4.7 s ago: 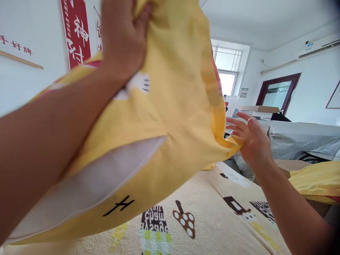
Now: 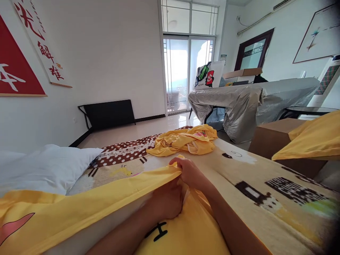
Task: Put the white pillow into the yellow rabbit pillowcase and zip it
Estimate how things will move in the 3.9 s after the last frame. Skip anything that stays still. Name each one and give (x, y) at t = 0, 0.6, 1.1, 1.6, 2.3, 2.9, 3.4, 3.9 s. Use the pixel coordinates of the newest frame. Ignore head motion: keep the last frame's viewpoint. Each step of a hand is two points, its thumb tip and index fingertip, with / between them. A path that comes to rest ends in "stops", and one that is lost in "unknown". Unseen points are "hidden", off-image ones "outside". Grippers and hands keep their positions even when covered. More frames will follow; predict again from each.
yellow rabbit pillowcase: (141, 209) (140, 210) (141, 212) (141, 211) (142, 212) (140, 218) (140, 217) (143, 220)
white pillow: hidden (84, 242) (84, 242) (81, 244) (80, 245) (78, 251) (79, 249) (83, 247)
right hand: (181, 175)/(170, 167) (185, 169)/(177, 165) (184, 171)/(174, 164) (185, 171)/(178, 166) (184, 169)/(175, 164) (184, 170)/(176, 164) (182, 171)/(175, 166) (184, 176)/(173, 166)

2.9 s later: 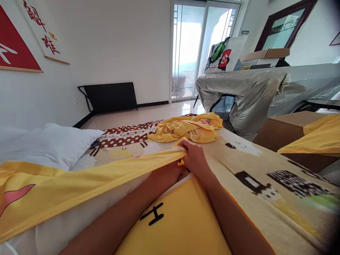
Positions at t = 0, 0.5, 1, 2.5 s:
left hand: (186, 171)/(187, 170) (185, 170)/(188, 172) (185, 169)/(187, 161) (180, 166)/(185, 164)

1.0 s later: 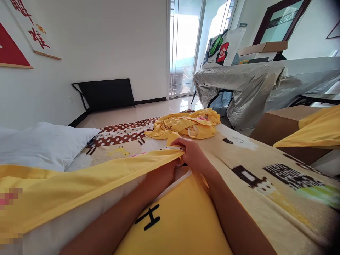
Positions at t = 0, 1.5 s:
white pillow: (77, 220) (72, 228)
right hand: (182, 158)/(171, 148) (178, 153)/(174, 150)

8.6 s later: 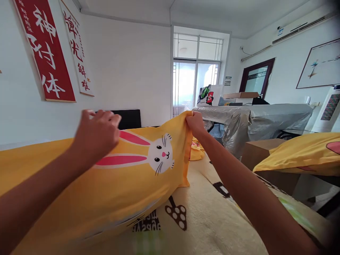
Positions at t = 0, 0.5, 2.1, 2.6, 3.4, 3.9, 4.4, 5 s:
yellow rabbit pillowcase: (101, 184) (118, 179) (116, 168) (124, 162) (124, 163) (123, 163) (123, 162) (120, 166)
white pillow: (109, 227) hidden (113, 196) (128, 189) (121, 185) (120, 186) (115, 173) (122, 186)
right hand: (186, 118)/(187, 118) (185, 128)/(183, 128) (179, 173)/(176, 175) (167, 174)/(163, 175) (155, 183)/(156, 183) (160, 180)/(162, 182) (164, 180)/(167, 181) (171, 176)/(167, 178)

